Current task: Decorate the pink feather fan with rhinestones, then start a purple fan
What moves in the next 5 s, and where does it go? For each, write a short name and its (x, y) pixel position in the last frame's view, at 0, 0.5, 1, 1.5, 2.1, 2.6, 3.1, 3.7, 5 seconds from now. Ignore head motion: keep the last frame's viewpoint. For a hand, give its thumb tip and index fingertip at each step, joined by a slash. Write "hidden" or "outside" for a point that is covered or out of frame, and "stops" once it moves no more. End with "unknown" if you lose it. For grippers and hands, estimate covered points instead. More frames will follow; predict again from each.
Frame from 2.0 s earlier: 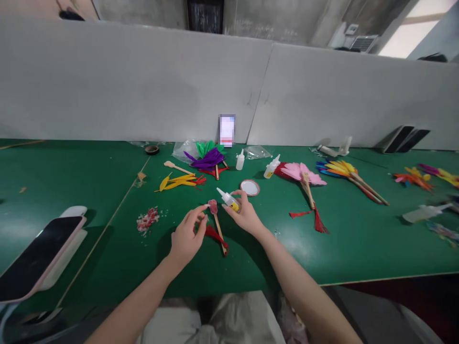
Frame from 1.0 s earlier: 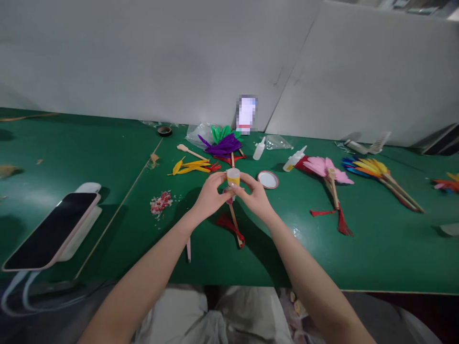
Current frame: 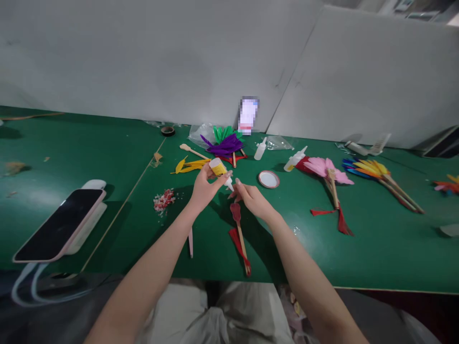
glue bottle with yellow label: (221, 172) (234, 184) (241, 189) (243, 199) (245, 197) (245, 198) (244, 200) (244, 202) (244, 198)
left hand: (230, 175)/(223, 166) (243, 190)/(238, 178) (250, 197)/(249, 183) (252, 209)/(261, 188) (253, 211)/(260, 189) (255, 208)/(258, 190) (254, 209)/(259, 192) stops
right hand: (236, 183)/(231, 197) (242, 192)/(233, 185) (242, 207)/(237, 175) (240, 212)/(237, 202) (242, 209)/(237, 202) (246, 207)/(239, 202) (246, 207)/(240, 205) (246, 208)/(237, 204) (241, 211)/(237, 202)

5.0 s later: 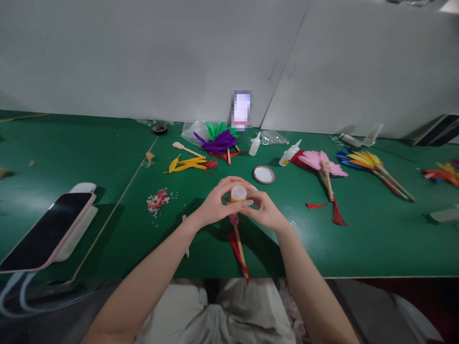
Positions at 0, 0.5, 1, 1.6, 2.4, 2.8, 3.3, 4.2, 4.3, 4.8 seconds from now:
glue bottle with yellow label: (238, 195) (237, 194) (231, 190) (216, 177) (218, 179) (215, 177) (219, 178) stops
wooden fan handle with pink head and red tassel: (239, 241) (239, 241) (236, 237) (222, 221) (223, 221) (220, 225) (224, 219) stops
left hand: (250, 204)/(253, 191) (249, 200)/(248, 188) (245, 192)/(236, 189) (227, 177)/(221, 175) (230, 179)/(222, 178) (226, 177)/(219, 176) (230, 180)/(223, 176) (233, 181)/(225, 180) stops
right hand: (236, 208)/(231, 199) (246, 210)/(245, 196) (229, 243)/(242, 251) (216, 226)/(228, 224) (224, 246)/(226, 250) (228, 267)/(233, 271) (218, 226)/(226, 232) stops

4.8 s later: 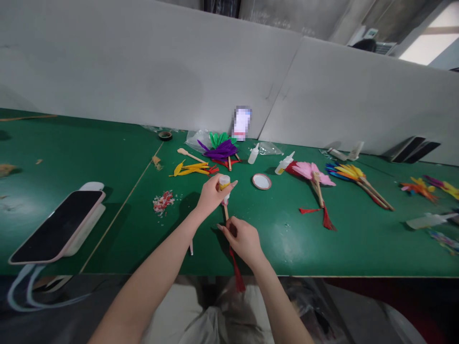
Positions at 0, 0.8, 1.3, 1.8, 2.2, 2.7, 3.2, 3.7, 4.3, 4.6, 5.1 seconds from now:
glue bottle with yellow label: (224, 183) (222, 183) (222, 183) (220, 182) stops
left hand: (236, 185)/(227, 186) (234, 183)/(225, 185) (234, 183)/(225, 186) (231, 181)/(222, 184) (229, 180)/(220, 182) (224, 177)/(218, 179) (227, 179)/(220, 180) (225, 177)/(218, 177) (227, 179)/(221, 178) stops

